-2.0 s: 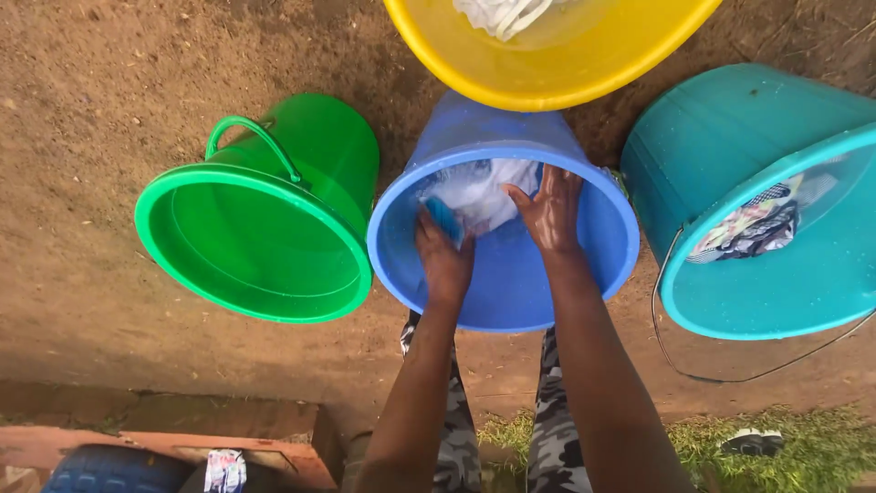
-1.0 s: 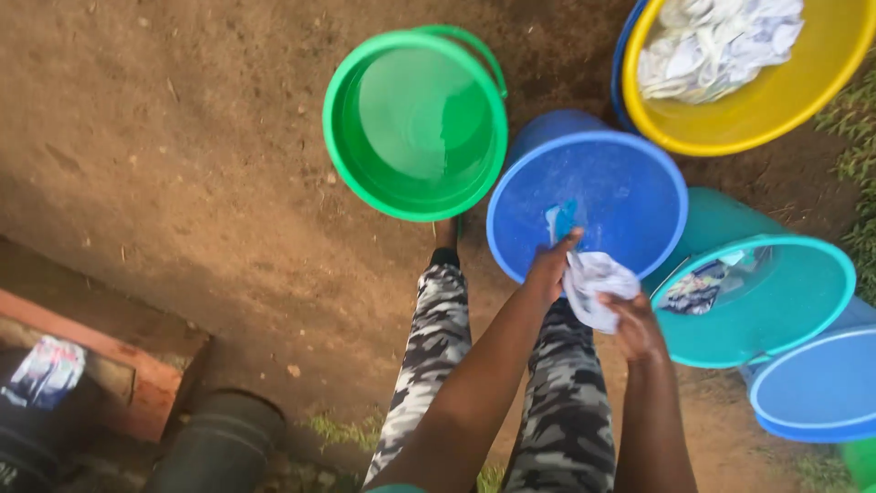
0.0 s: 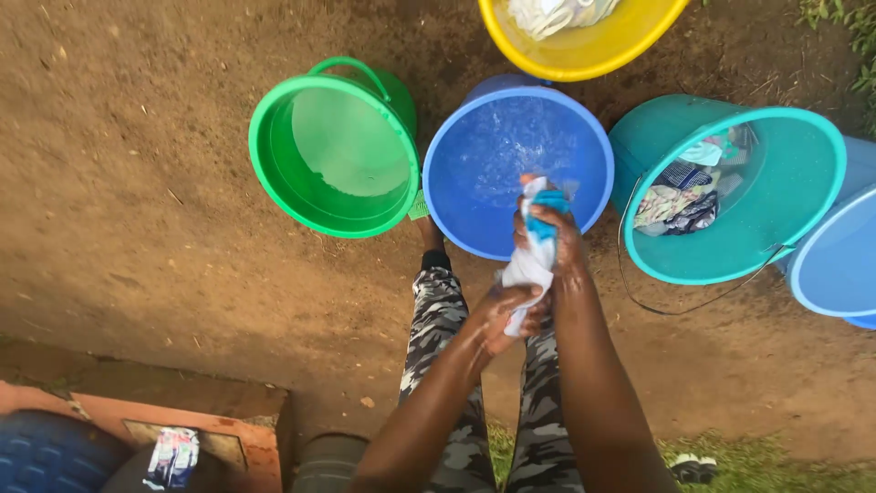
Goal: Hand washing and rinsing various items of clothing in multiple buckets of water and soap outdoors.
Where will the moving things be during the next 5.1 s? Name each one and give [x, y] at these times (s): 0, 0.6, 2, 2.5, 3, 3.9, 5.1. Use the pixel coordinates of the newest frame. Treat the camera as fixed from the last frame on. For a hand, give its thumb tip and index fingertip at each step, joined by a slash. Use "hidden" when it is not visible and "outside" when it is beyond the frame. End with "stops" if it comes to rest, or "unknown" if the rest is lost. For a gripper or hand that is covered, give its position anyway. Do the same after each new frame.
white and turquoise garment: [537, 249] [573, 269] outside [630, 11] stops
small white and yellow cloth: hidden hidden hidden hidden [667, 160] [617, 142] [724, 251]
left hand: [527, 294]/[539, 288] [552, 283]/[569, 283] outside [569, 42]/[572, 6] [672, 205]/[654, 195] [608, 156]/[595, 153] [715, 283]/[728, 277]
right hand: [549, 210]/[529, 184] [653, 242]/[594, 213] [609, 187]/[649, 148] [624, 174]/[634, 161] [669, 173]/[670, 171] [627, 158]/[635, 145] [716, 257]/[692, 231]

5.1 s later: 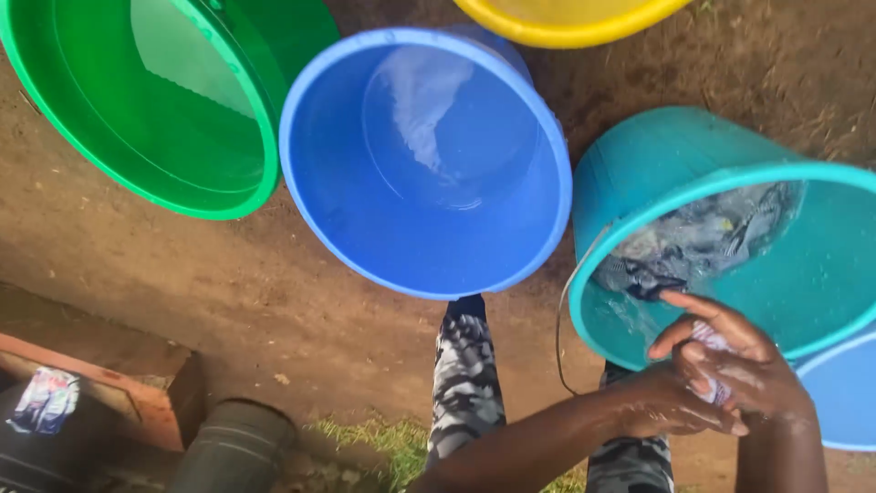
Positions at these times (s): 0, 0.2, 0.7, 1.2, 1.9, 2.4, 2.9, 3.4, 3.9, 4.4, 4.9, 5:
small white and yellow cloth: [709, 363] hidden hidden hidden [396, 74] stops
cream and pink patterned cloth: [657, 198] [657, 198] [657, 198] [657, 198] [657, 198] [664, 224] [659, 209] [725, 285] [670, 295] [461, 106] stops
plain white garment: hidden hidden hidden hidden hidden hidden hidden hidden hidden [657, 239] [705, 228] [695, 214]
left hand: [692, 368]/[713, 364] [669, 349]/[687, 344] [586, 307]/[597, 300] [569, 297]/[575, 288] [646, 286]/[645, 275] [641, 267]/[625, 248] [644, 257]/[640, 251] [743, 325]/[730, 290] [708, 327]/[703, 307] [597, 234]/[578, 219] [630, 214]/[605, 208] [656, 200]/[621, 185]
right hand: [701, 345]/[678, 297] [675, 325]/[654, 300] [668, 297]/[668, 332] [658, 288]/[657, 310] [667, 290]/[668, 270] [684, 227]/[694, 212] [661, 250]/[663, 211] [746, 277]/[762, 222] [629, 215]/[634, 213] [701, 281]/[696, 262] [783, 238]/[768, 242] [744, 225]/[735, 225]

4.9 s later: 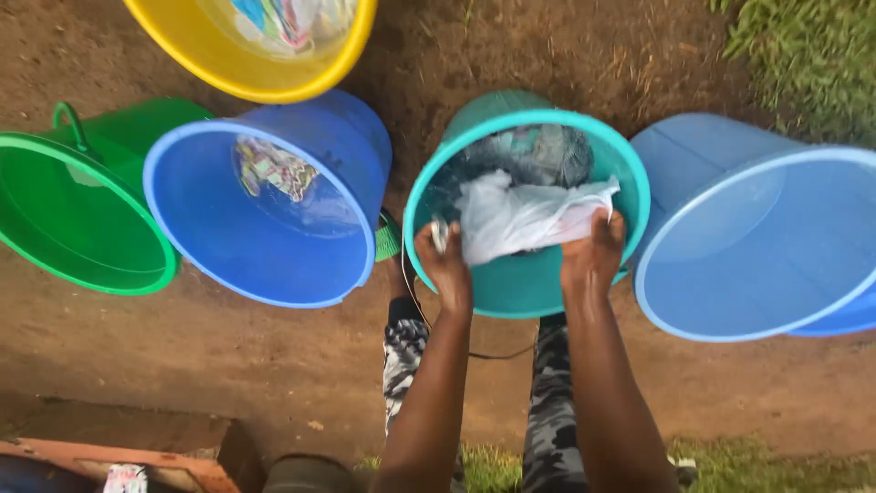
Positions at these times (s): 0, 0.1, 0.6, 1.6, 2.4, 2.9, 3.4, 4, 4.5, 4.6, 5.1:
plain white garment: [527, 216] [525, 207] [529, 247] [510, 218] [532, 265] [581, 352] [560, 258] [270, 219] [364, 190] [345, 178] [341, 209]
left hand: [457, 225]/[443, 225] [480, 207]/[454, 202] [522, 245]/[522, 248] [494, 198]/[492, 191] [510, 264]/[528, 254] [561, 327]/[542, 284] [575, 293]/[569, 286] [258, 228]/[259, 232] [329, 183]/[334, 184] [342, 203]/[334, 190] [339, 236]/[347, 231]
right hand: [594, 206]/[589, 212] [572, 202]/[572, 204] [546, 206]/[555, 189] [522, 209]/[525, 198] [548, 286]/[545, 246] [616, 349]/[587, 306] [546, 253]/[543, 256] [302, 240]/[297, 230] [354, 174]/[361, 162] [320, 208]/[330, 194] [313, 200]/[326, 189]

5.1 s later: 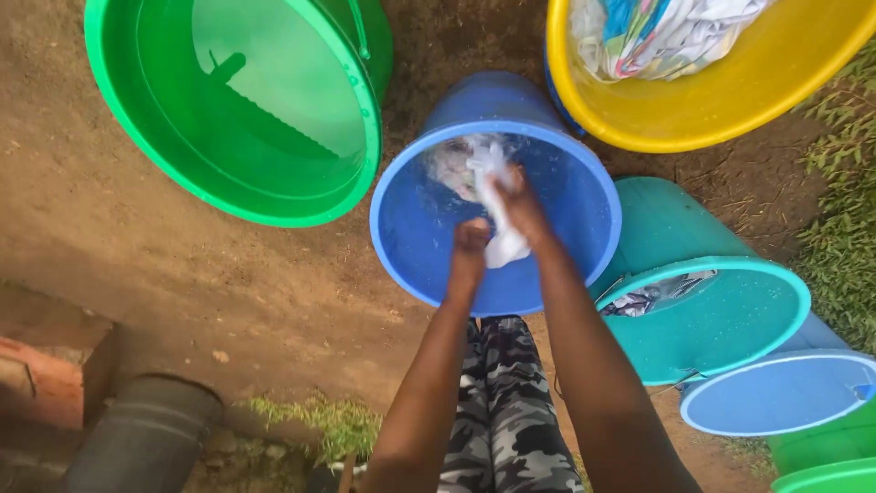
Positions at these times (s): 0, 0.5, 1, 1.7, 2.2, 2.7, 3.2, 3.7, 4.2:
plain white garment: [498, 205] [504, 149] [496, 214] [496, 169] [501, 241] [498, 159] [510, 222] [495, 255] [787, 107]
left hand: [476, 228]/[480, 224] [453, 214]/[455, 230] [474, 204]/[484, 202] [476, 156]/[455, 137] [479, 240]/[484, 237] [484, 214]/[486, 214] [494, 225]/[509, 211] [513, 273]/[508, 262] [557, 273]/[527, 233]
right hand: [488, 188]/[494, 178] [510, 156]/[528, 133] [471, 238]/[493, 214] [532, 152]/[540, 146] [522, 200]/[527, 199] [516, 159]/[534, 142] [531, 243]/[532, 200] [480, 223]/[483, 221] [729, 253]/[829, 198]

